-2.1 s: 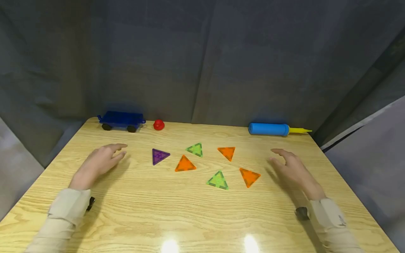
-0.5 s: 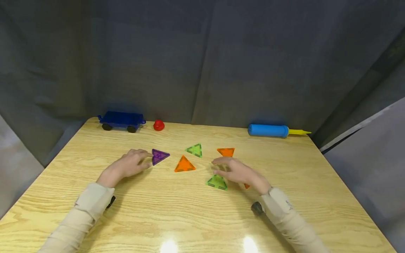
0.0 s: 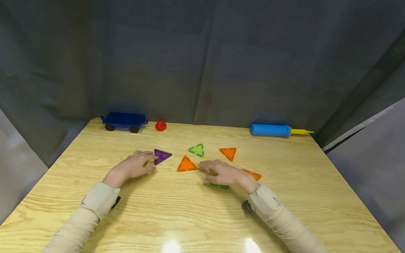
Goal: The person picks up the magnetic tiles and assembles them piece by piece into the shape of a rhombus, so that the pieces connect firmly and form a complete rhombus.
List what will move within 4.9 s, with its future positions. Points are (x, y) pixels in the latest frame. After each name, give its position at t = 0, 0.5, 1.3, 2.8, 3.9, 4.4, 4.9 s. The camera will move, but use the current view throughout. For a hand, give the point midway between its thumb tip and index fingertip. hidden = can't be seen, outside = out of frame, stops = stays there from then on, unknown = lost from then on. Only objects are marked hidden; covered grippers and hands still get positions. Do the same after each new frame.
purple triangular magnetic tile: (161, 156) (161, 156) (161, 159) (165, 170) (167, 171) (169, 172) (170, 170)
orange triangular magnetic tile: (186, 165) (186, 165) (186, 164) (194, 169) (195, 172) stops
left hand: (164, 161) (165, 162) (166, 167) (170, 176) (175, 173) (177, 173) (178, 170)

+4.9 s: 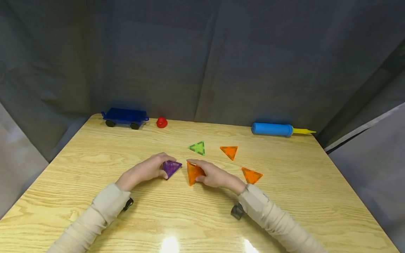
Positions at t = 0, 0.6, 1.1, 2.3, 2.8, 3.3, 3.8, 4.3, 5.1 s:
purple triangular magnetic tile: (171, 168) (175, 172) (179, 173) (175, 173) stops
orange triangular magnetic tile: (194, 171) (191, 177) (191, 177) (187, 180) stops
green triangular magnetic tile: (198, 148) (198, 148) (198, 148) (198, 148) (198, 148) (201, 149) (200, 159) stops
left hand: (179, 167) (181, 172) (185, 175) (183, 173) stops
right hand: (197, 168) (195, 173) (195, 173) (198, 169) (205, 160) (205, 164) (206, 174) (207, 160) (207, 160)

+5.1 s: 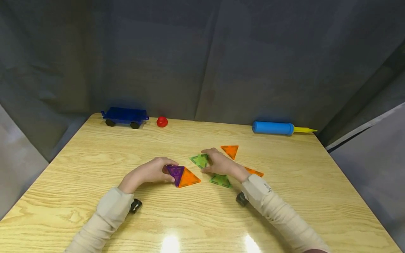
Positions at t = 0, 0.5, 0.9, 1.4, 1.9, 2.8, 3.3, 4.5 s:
green triangular magnetic tile: (201, 161) (201, 164) (199, 164) (196, 166) (196, 166) (192, 167) stops
left hand: (183, 171) (183, 172) (183, 171) (183, 171) (184, 171) (188, 170) (192, 170) (193, 170)
right hand: (207, 159) (208, 164) (205, 164) (202, 166) (201, 164) (199, 165) stops

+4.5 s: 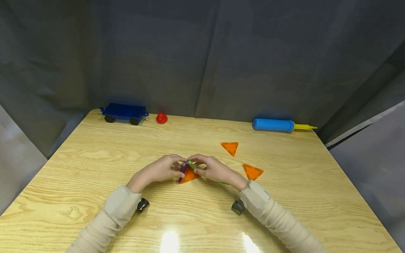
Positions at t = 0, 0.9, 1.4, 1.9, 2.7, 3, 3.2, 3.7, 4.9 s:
purple triangular magnetic tile: (184, 170) (178, 168) (172, 162) (167, 157) stops
orange triangular magnetic tile: (189, 175) (186, 171) (180, 165) (175, 159) stops
green triangular magnetic tile: (192, 166) (188, 163) (181, 157) (174, 151) (172, 149) stops
green triangular magnetic tile: (223, 180) (223, 180) (223, 180) (223, 180) (222, 174) (217, 177) (212, 179) (204, 180) (204, 180)
left hand: (193, 167) (189, 164) (183, 158) (177, 153) (175, 151) (175, 150) (175, 150) (175, 150) (205, 168)
right hand: (197, 165) (209, 159) (216, 160) (223, 162) (226, 171) (221, 173) (216, 174) (208, 175) (252, 168)

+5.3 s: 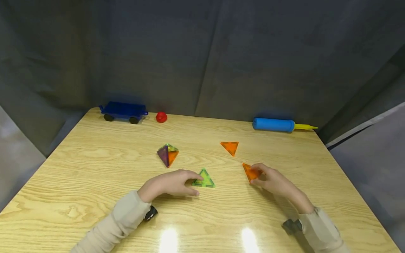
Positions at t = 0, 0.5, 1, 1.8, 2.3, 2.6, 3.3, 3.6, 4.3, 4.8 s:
orange triangular magnetic tile: (251, 172) (249, 174) (238, 179) (238, 178) (238, 179) (238, 178) (228, 179) (223, 178) stops
left hand: (208, 184) (207, 187) (208, 186) (211, 178) (210, 178) (211, 179) (214, 177) (214, 177) (213, 174) (213, 174)
right hand: (254, 173) (253, 175) (245, 181) (242, 178) (241, 179) (241, 179) (229, 179) (224, 178) (228, 178) (228, 178)

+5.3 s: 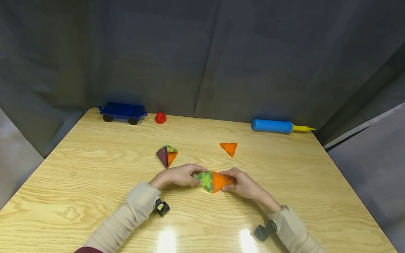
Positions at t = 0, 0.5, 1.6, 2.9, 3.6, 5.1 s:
orange triangular magnetic tile: (230, 148) (230, 148) (229, 149) (231, 156) (231, 162) (222, 170)
right hand: (226, 180) (224, 180) (233, 161) (241, 154) (241, 160) (229, 169)

